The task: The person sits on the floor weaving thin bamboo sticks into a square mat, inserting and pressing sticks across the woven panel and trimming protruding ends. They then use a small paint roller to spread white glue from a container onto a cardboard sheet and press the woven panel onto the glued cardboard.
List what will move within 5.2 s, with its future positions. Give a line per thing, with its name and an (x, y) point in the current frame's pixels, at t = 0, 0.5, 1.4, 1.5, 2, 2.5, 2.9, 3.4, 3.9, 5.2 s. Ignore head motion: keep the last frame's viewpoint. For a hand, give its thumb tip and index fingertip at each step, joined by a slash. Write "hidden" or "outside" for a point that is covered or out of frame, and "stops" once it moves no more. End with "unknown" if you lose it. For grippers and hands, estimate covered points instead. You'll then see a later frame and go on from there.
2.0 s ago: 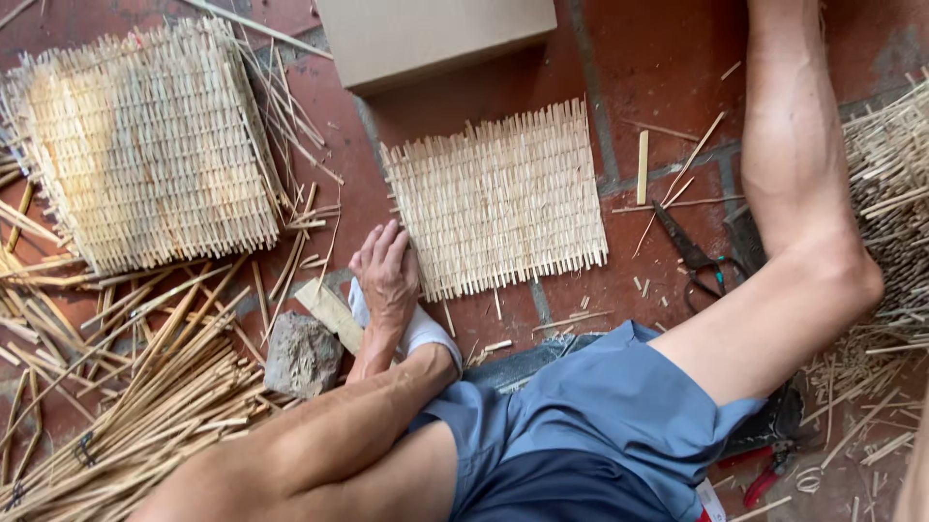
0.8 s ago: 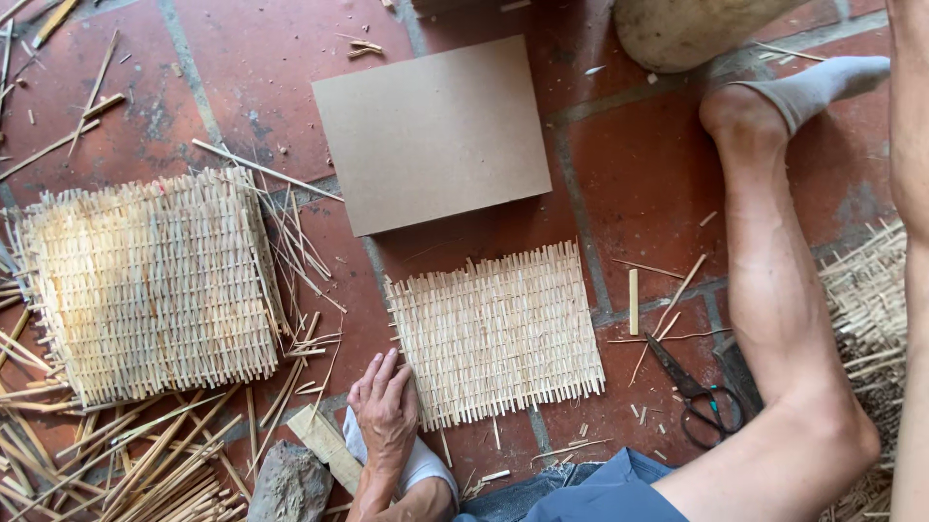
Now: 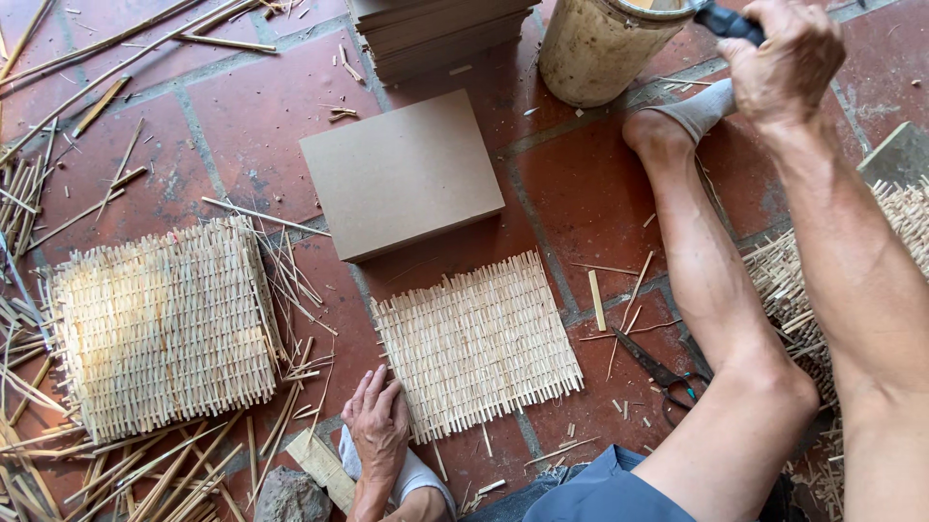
small paint roller with dark handle: (703, 12) outside (725, 15) (717, 14) (489, 134) (483, 124) (393, 143) (509, 134) (527, 137) (447, 79)
right hand: (740, 47)/(747, 33) (755, 45)/(761, 26) (762, 30)/(746, 44) (755, 25)/(737, 38) (542, 154)/(542, 134) (545, 132)/(536, 111) (450, 138)/(444, 122) (566, 145)/(559, 123) (579, 155)/(578, 129) (527, 75)/(528, 61)

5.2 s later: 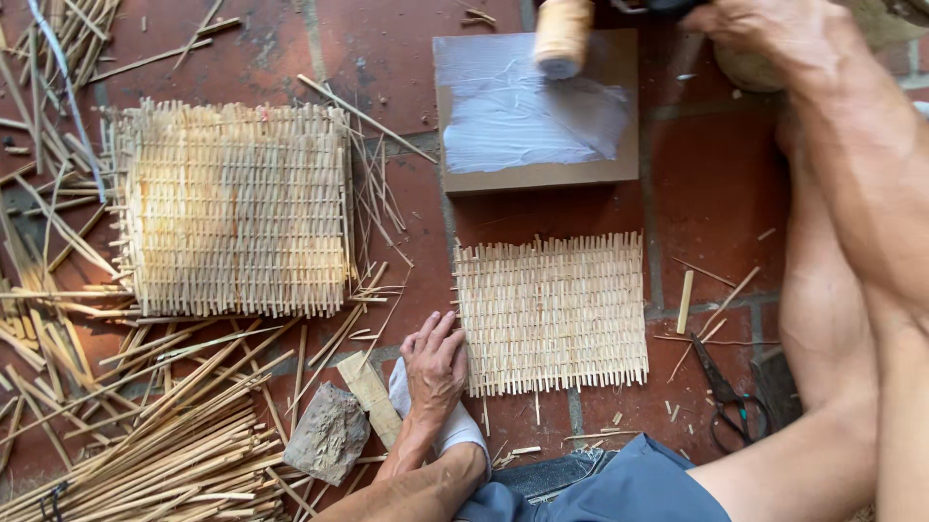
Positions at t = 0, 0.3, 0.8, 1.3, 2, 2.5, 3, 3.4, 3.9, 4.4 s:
small paint roller with dark handle: (598, 15) (649, 24) (679, 135) (674, 163) (495, 97) (508, 167) (649, 133) (504, 138) (481, 107) (508, 61)
right hand: (698, 37)/(703, 20) (723, 63)/(731, 36) (694, 196)/(708, 200) (695, 235)/(711, 220) (543, 158)/(563, 156) (549, 224)/(570, 212) (713, 170)/(715, 135) (574, 150)/(577, 135) (521, 162)/(537, 159) (524, 121)/(546, 118)

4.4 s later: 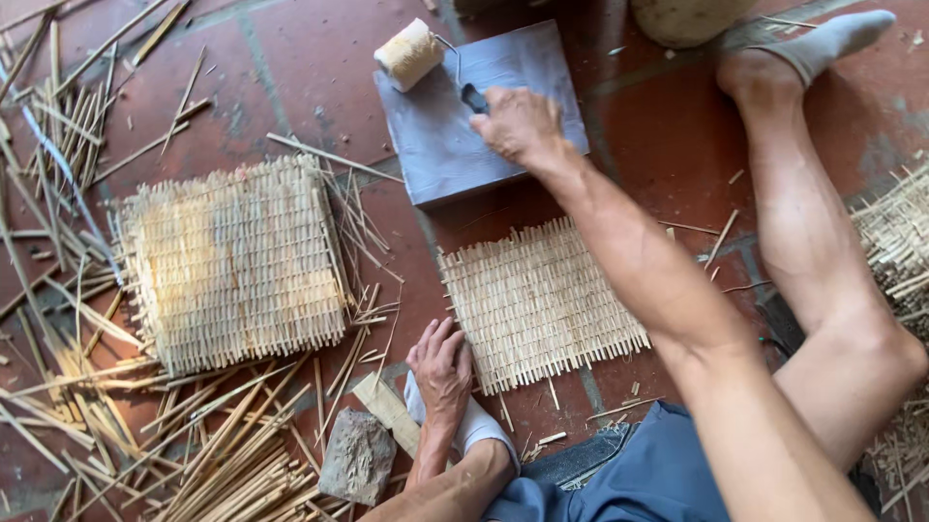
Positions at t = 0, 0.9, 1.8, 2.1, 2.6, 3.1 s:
small paint roller with dark handle: (447, 70) (558, 165) (506, 108) (474, 71) hidden hidden
left hand: (465, 346)/(460, 333) (450, 337)/(448, 326) (459, 320)/(456, 310) stops
right hand: (475, 119)/(497, 113) (563, 227)/(575, 219) (523, 170)/(533, 180) (501, 143)/(510, 122) (823, 80)/(852, 75) (812, 13)/(836, 27)

